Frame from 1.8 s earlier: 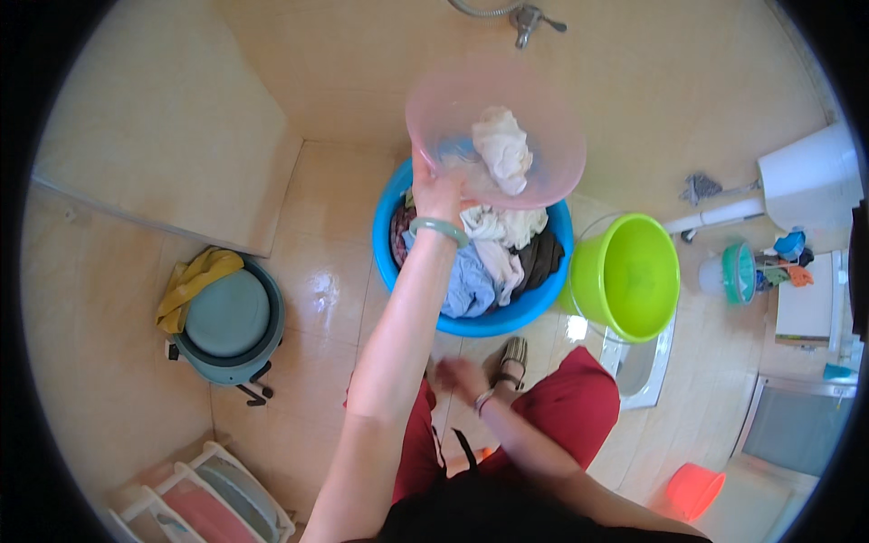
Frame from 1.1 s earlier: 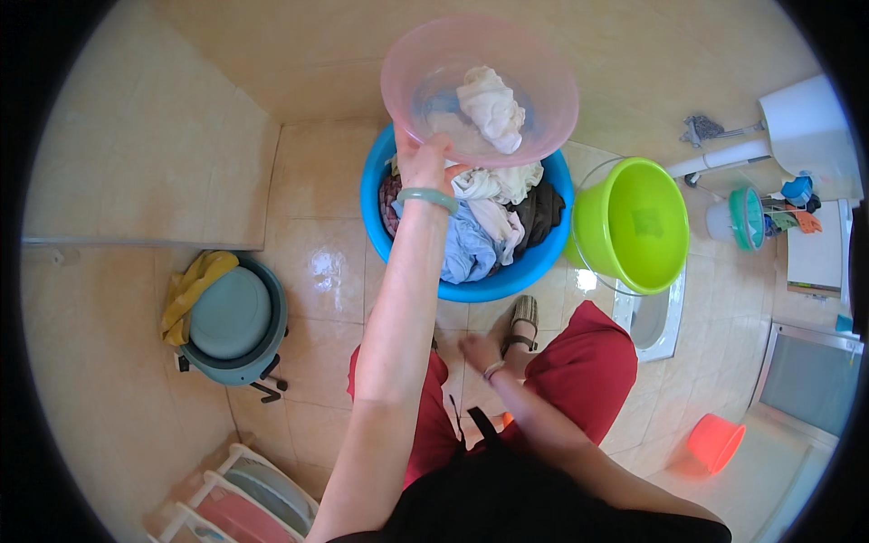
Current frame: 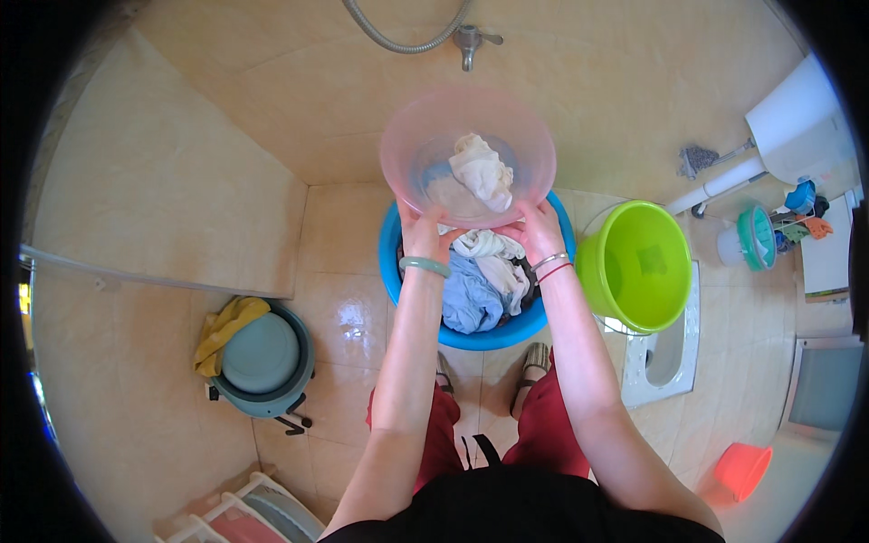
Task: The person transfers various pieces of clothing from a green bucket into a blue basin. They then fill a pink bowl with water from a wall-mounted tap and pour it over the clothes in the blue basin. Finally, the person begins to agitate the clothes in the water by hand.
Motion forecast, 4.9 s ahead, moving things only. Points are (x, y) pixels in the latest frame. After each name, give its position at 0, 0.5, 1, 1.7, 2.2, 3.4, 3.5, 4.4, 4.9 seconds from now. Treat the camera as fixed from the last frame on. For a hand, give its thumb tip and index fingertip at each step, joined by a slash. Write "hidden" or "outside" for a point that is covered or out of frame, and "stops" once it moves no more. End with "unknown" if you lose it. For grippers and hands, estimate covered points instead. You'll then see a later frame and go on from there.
left hand: (444, 211)/(412, 177) (448, 206)/(419, 174) (459, 205)/(420, 174) (448, 206)/(413, 172) (447, 217)/(409, 183) (453, 218)/(414, 182) (453, 218)/(414, 182) (463, 213)/(428, 179) (459, 214)/(427, 181)
right hand: (518, 200)/(514, 188) (523, 196)/(519, 185) (524, 197)/(522, 183) (522, 195)/(519, 186) (520, 209)/(518, 196) (525, 206)/(524, 191) (526, 205)/(524, 190) (533, 201)/(533, 188) unknown

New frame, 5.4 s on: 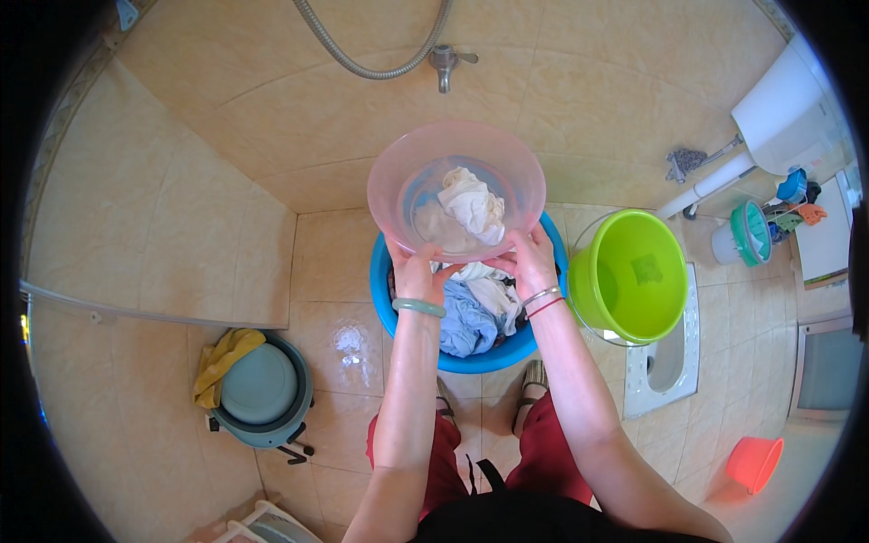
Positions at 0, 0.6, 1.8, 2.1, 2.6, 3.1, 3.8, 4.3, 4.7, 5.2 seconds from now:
translucent pink bowl: (456, 191) (457, 190) (461, 187) (466, 185) (467, 187) (461, 187) (460, 189) (460, 179) (465, 173) (471, 170)
small white garment: (470, 205) (471, 203) (480, 199) (489, 199) (478, 161) (467, 211) (462, 200) (462, 190) (466, 182) (472, 177)
left hand: (437, 249)/(403, 216) (439, 248)/(401, 214) (472, 196)/(459, 173) (482, 193)/(474, 186) (488, 138)/(480, 129) (453, 185)/(448, 172) (424, 184)/(432, 165) (430, 157)/(433, 156) (438, 144)/(439, 144) (446, 141)/(443, 136)
right hand: (509, 232)/(509, 213) (509, 231)/(511, 211) (499, 240)/(490, 223) (503, 237)/(493, 218) (503, 235)/(493, 217) (500, 238)/(490, 221) (495, 236)/(486, 221) (495, 230)/(486, 213) (498, 222)/(487, 209) (506, 218)/(495, 204)

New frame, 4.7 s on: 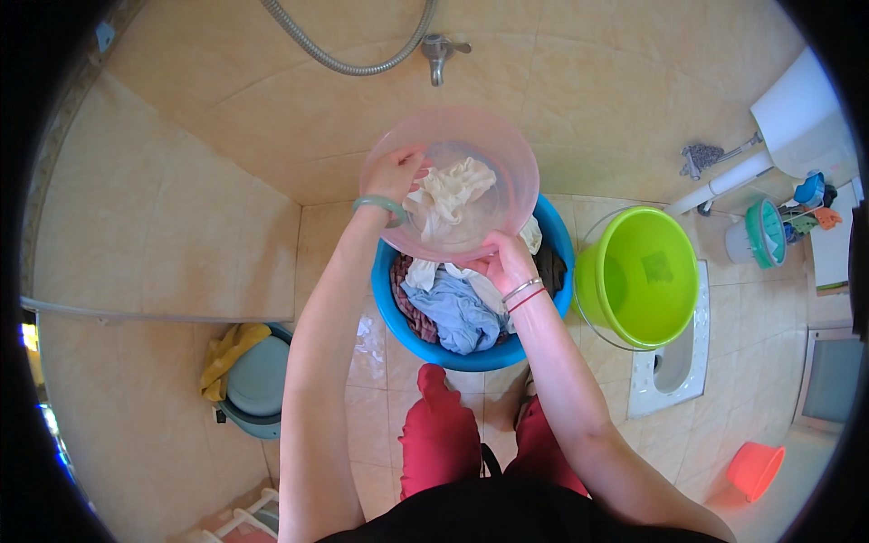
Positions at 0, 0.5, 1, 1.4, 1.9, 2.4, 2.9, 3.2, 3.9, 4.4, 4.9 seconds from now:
translucent pink bowl: (449, 183) (455, 180) (448, 180) (454, 179) (455, 186) (441, 196) (422, 199) stops
small white garment: (451, 193) (457, 187) (457, 176) (470, 193) (470, 200) (453, 211) (431, 211) (431, 204) (437, 206) stops
left hand: (420, 152)/(423, 149) (428, 149)/(427, 141) (450, 156)/(443, 148) (421, 173)/(421, 141) (408, 228)/(375, 208) (406, 249)/(385, 222) (396, 255)/(371, 224) (399, 250)/(370, 217) (407, 252)/(374, 219) (403, 257)/(371, 223) (405, 258)/(366, 225)

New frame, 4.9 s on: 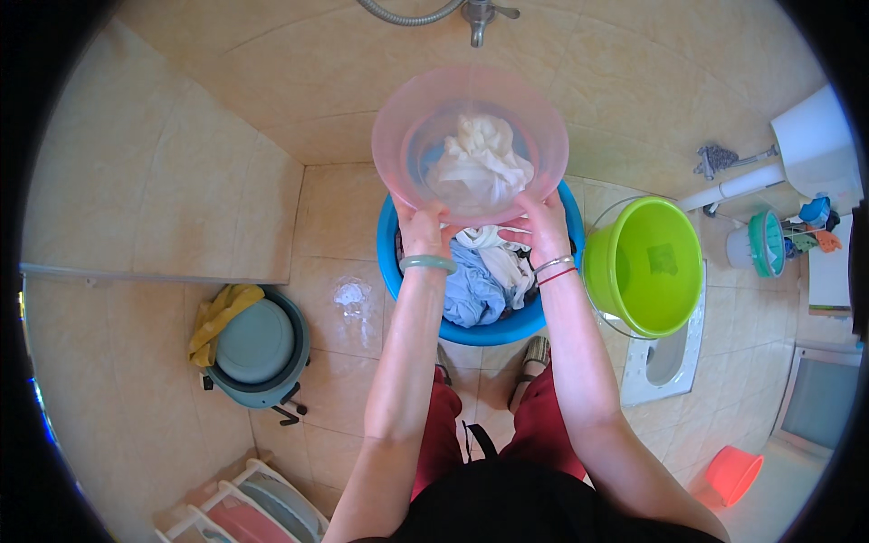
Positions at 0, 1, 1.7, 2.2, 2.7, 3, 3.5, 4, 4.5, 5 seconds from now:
left hand: (443, 207)/(399, 169) (456, 205)/(408, 168) (456, 208)/(417, 169) stops

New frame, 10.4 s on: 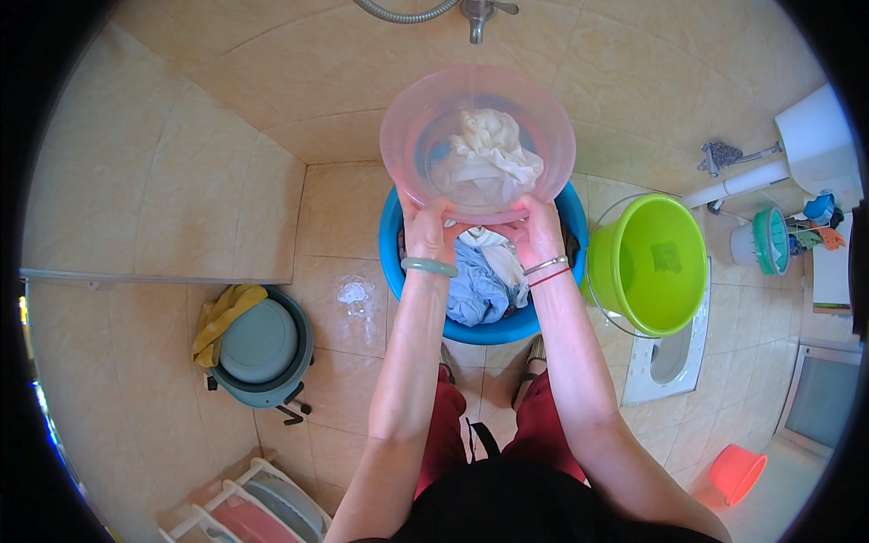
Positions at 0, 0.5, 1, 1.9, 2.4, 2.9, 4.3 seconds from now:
left hand: (451, 203)/(408, 166) (452, 203)/(407, 166) (452, 203)/(409, 165) (451, 186)/(430, 174) (463, 200)/(450, 176) (463, 204)/(436, 174) (452, 206)/(440, 182)

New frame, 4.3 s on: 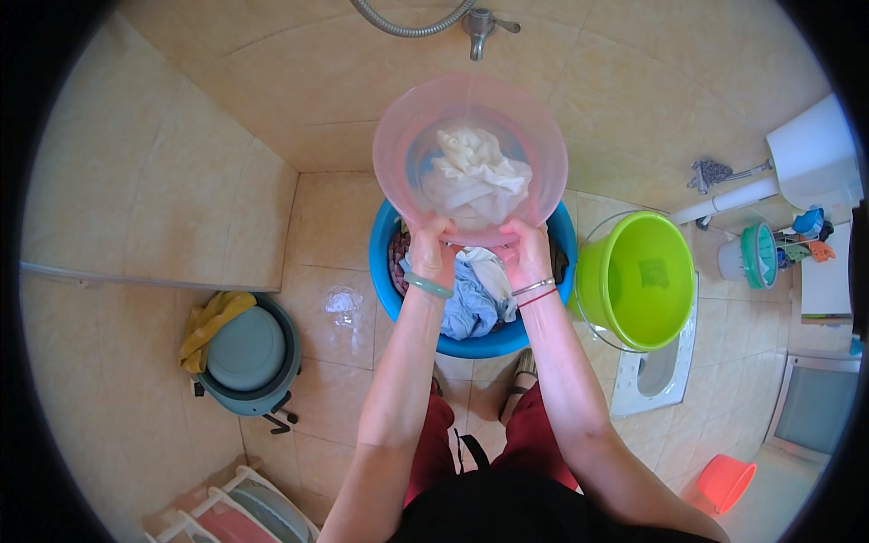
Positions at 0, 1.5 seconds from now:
small white garment: (475, 171) (456, 153)
left hand: (448, 223)/(437, 199) (434, 209)/(411, 173)
right hand: (506, 225)/(513, 205) (501, 132)/(497, 120)

